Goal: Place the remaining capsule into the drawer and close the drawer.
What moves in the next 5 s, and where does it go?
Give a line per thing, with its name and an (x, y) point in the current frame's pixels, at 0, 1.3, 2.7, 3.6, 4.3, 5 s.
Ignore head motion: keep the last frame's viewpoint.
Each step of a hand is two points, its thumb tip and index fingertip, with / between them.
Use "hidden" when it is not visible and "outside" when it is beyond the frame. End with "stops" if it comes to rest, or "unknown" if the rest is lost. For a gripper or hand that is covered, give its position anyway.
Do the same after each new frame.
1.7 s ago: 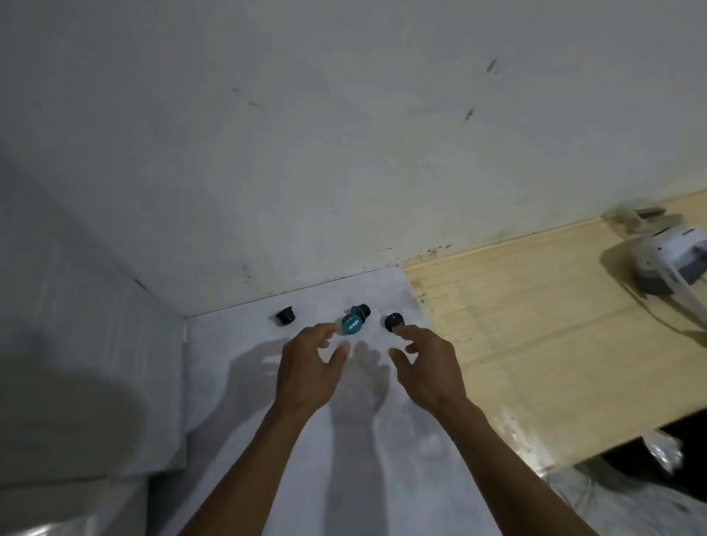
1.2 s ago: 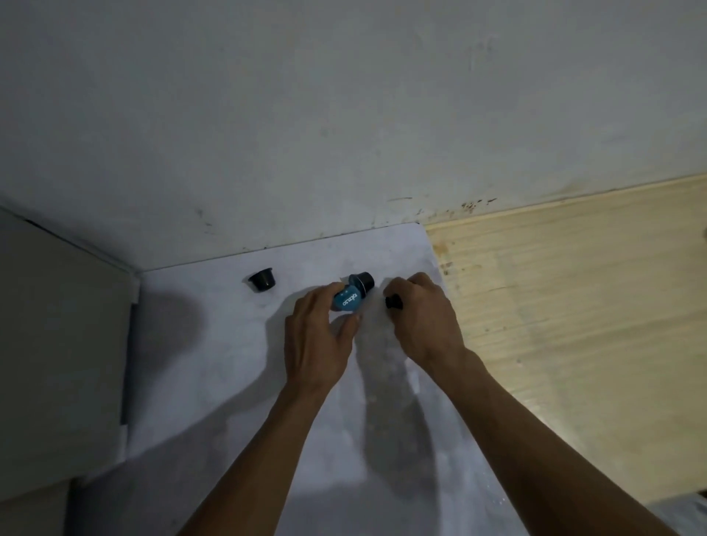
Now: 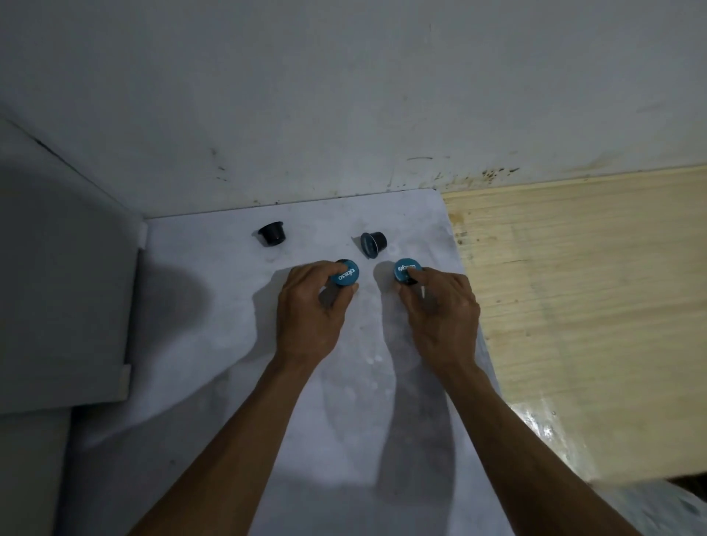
teal-lidded black coffee capsule: (345, 273) outside outside outside stops
teal-lidded black coffee capsule: (407, 271) outside outside outside outside outside
left hand: (355, 287)/(341, 270) outside outside outside outside outside
right hand: (402, 283)/(412, 274) outside outside outside outside outside

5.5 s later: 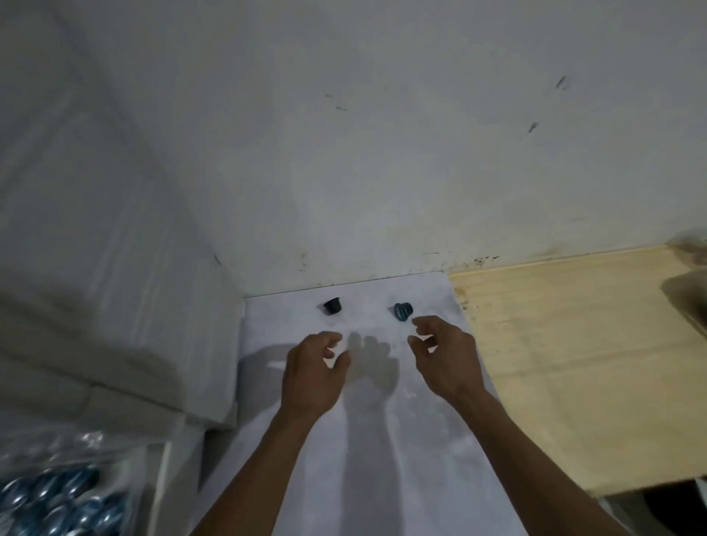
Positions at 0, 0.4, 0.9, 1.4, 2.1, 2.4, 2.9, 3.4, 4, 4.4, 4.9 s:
teal-lidded black coffee capsule: (333, 306) (332, 305) (335, 309) (337, 307) (312, 366) outside outside (53, 497) (84, 487) (85, 489) (78, 489)
teal-lidded black coffee capsule: (402, 312) (399, 312) (393, 308) (392, 310) (372, 359) (253, 494) outside (88, 493) (103, 488) (108, 484) (109, 483)
left hand: (349, 351)/(340, 336) (341, 299)/(324, 289) (345, 318)/(331, 301) (345, 315)/(332, 303) (323, 379)/(311, 361) outside outside (54, 506)/(65, 478) (73, 499)/(90, 481) (66, 499)/(93, 481) (71, 496)/(87, 488)
right hand: (411, 337)/(415, 320) (405, 320)/(391, 304) (383, 320)/(397, 301) (389, 320)/(392, 307) (367, 375)/(374, 356) (250, 515)/(257, 491) outside (86, 504)/(95, 487) (107, 491)/(105, 477) (116, 486)/(117, 475) (119, 510)/(115, 493)

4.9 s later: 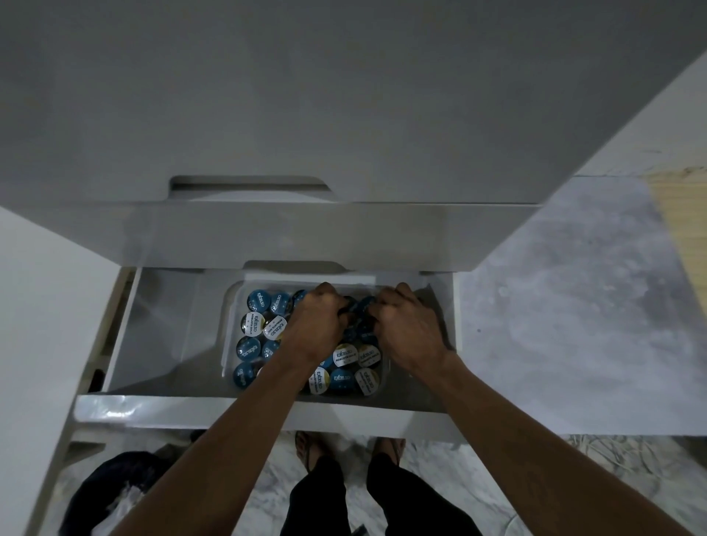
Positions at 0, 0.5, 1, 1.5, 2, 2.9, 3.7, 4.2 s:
white plastic drawer: (279, 372) (279, 372) (279, 372) (279, 372) (282, 375) (298, 345) (300, 295) (301, 282)
left hand: (342, 311)/(348, 308) (340, 314)/(340, 310) (346, 308)/(339, 296) (304, 325)/(293, 312) (204, 444)/(176, 389) (239, 392)/(209, 338) (254, 288)/(197, 247) (259, 265)/(198, 233)
right hand: (381, 328)/(373, 316) (378, 322)/(371, 309) (372, 315)/(364, 300) (362, 329)/(360, 307) (314, 460)/(333, 412) (329, 398)/(364, 346) (340, 283)/(371, 245) (337, 261)/(372, 239)

